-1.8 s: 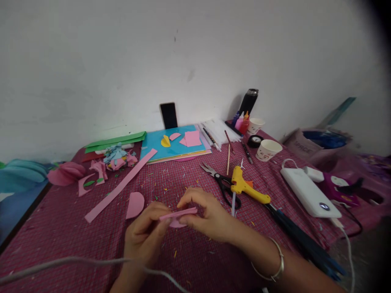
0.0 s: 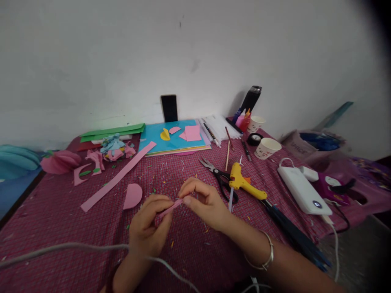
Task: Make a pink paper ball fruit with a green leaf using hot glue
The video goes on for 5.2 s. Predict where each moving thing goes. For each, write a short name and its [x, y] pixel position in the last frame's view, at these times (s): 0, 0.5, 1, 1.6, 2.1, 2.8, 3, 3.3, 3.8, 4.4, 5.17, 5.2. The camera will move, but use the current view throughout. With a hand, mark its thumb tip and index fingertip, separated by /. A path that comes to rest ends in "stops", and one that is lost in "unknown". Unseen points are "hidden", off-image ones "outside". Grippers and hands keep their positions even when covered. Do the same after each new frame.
folded pink paper semicircle stack: [172, 207] [177, 206] [175, 204] [175, 203] [174, 202] [179, 202] [173, 197] [176, 200] [171, 197] stops
left hand: [171, 209]/[175, 208] [172, 208]/[166, 199] [166, 203]/[163, 211] [179, 207]/[182, 206] [173, 207]/[174, 205] [170, 195]/[176, 198] [173, 200]/[172, 199] [171, 205]/[172, 209] [168, 199]/[169, 202] [160, 194]/[158, 214] [172, 202]/[173, 204] [173, 203]/[174, 203]
right hand: [183, 198]/[182, 201] [183, 194]/[184, 200] [177, 207]/[179, 205] [181, 201]/[179, 204] [181, 197]/[179, 203] [185, 199]/[180, 205] [186, 194]/[178, 189] [179, 203]/[183, 206] [177, 202]/[183, 207] [171, 207]/[184, 210] [189, 189]/[192, 193] [187, 193]/[189, 192]

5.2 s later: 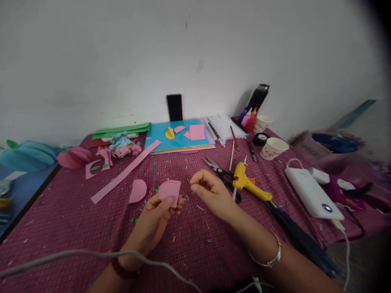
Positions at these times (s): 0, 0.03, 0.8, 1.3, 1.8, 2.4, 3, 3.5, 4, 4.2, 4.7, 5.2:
folded pink paper semicircle stack: [170, 193] [172, 193] [178, 205] [172, 194] [165, 200] [151, 225] [162, 264] [162, 265] [168, 267] [168, 268] [169, 267] [171, 272]
black-handled scissors: [222, 174] [222, 174] [222, 174] [216, 167] [227, 193] [263, 285] outside [236, 277] [220, 275] [221, 275] [220, 272] [224, 277]
left hand: [175, 198]/[175, 200] [175, 198]/[176, 199] [176, 199]/[174, 201] [178, 196]/[177, 192] [153, 186]/[174, 191] [167, 227]/[161, 227] [173, 252]/[169, 250] [179, 259]/[177, 258] [185, 260]/[181, 262] [186, 265]/[182, 261] [187, 264]/[182, 265] [189, 269]/[185, 264]
right hand: [191, 186]/[194, 190] [189, 189]/[191, 188] [180, 199]/[188, 203] [212, 168]/[213, 162] unknown

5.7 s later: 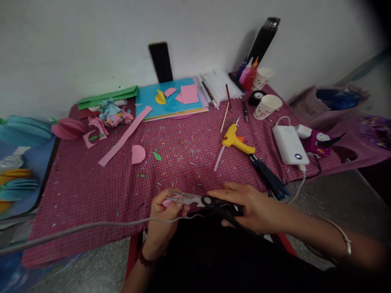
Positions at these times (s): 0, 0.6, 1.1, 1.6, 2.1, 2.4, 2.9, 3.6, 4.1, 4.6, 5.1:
folded pink paper semicircle stack: [170, 202] [173, 204] [176, 203] [180, 199] [178, 201] [182, 196] [181, 186] [171, 177] [181, 186] [185, 186] [188, 186]
black-handled scissors: [210, 203] [209, 203] [211, 203] [213, 201] [212, 200] [214, 188] [215, 172] [208, 185] [205, 189] [206, 189] [210, 189]
left hand: [183, 199]/[182, 196] [183, 200]/[184, 201] [186, 200]/[188, 203] [191, 201]/[190, 200] [191, 200]/[189, 197] [187, 190]/[187, 192] [177, 185]/[181, 177] [177, 181]/[174, 178] [182, 182]/[181, 184] [186, 184]/[185, 185] [190, 183]/[190, 185]
right hand: [222, 223]/[206, 195] [221, 224]/[204, 194] [222, 223]/[206, 195] [226, 221]/[209, 190] [226, 218]/[209, 192] [220, 207]/[208, 185] [213, 186]/[206, 174] [216, 205]/[205, 176] [214, 207]/[202, 179] [214, 209]/[203, 184] [218, 206]/[206, 184]

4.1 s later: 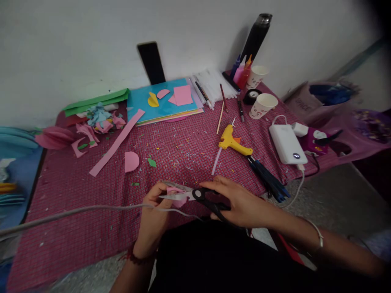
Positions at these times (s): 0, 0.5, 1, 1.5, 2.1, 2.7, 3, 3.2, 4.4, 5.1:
folded pink paper semicircle stack: [177, 195] [181, 195] [185, 195] [187, 193] [190, 194] [191, 195] [192, 194] [191, 194] [191, 200] [190, 199]
black-handled scissors: [202, 196] [203, 197] [208, 198] [209, 196] [211, 196] stops
left hand: [178, 190]/[177, 193] [182, 193]/[181, 194] [187, 191]/[186, 194] [190, 190]/[190, 189] [187, 190]/[189, 194] [188, 188]/[190, 192] stops
right hand: [212, 216]/[199, 186] [213, 218]/[200, 191] [217, 215]/[204, 192] [218, 215]/[205, 192] [220, 211]/[206, 191] [220, 209]/[206, 189] [218, 214]/[206, 189] [218, 214]/[206, 190] [224, 207]/[209, 188] [224, 205]/[208, 188]

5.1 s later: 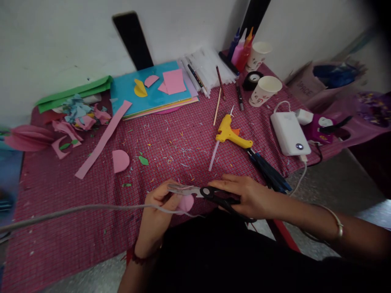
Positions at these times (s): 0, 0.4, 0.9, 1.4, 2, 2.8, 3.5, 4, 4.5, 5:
folded pink paper semicircle stack: [185, 202] [180, 195] [154, 192] [155, 215] [167, 212] [167, 212] [129, 168] [80, 179] [105, 195] [100, 185]
black-handled scissors: [210, 194] [214, 172] [198, 168] [187, 193] [185, 198] [189, 196] [172, 134] stops
left hand: [184, 190]/[187, 193] [174, 190]/[176, 193] [152, 198]/[154, 199] [153, 205]/[158, 204] [165, 201]/[166, 203] [165, 199]/[168, 201] [111, 157]/[125, 152] [55, 167]/[65, 165] [119, 192]/[116, 190] [110, 184]/[115, 183]
right hand: [222, 204]/[205, 188] [218, 186]/[207, 169] [202, 189]/[190, 162] [201, 208]/[179, 185] [195, 219]/[177, 194] [196, 212]/[179, 195] [173, 135]/[167, 131] unknown

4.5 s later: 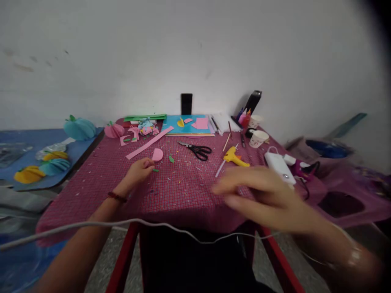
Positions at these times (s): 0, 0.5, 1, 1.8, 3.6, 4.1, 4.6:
folded pink paper semicircle stack: [148, 165] [145, 161] [153, 154] [135, 158] [176, 159] stops
green paper leaf: [171, 159] [173, 158] [161, 156] [147, 156] [186, 163] stops
small green paper stem: [155, 170] [155, 170] [155, 170] [173, 160] [188, 159] stops
yellow hot glue gun: [233, 157] [233, 157] [233, 157] [233, 157] [233, 157] [234, 153] [250, 140]
left hand: [156, 167]/[155, 166] [151, 162]/[153, 164] [158, 154]/[158, 156] [143, 156]/[142, 162] [180, 155]/[177, 157] unknown

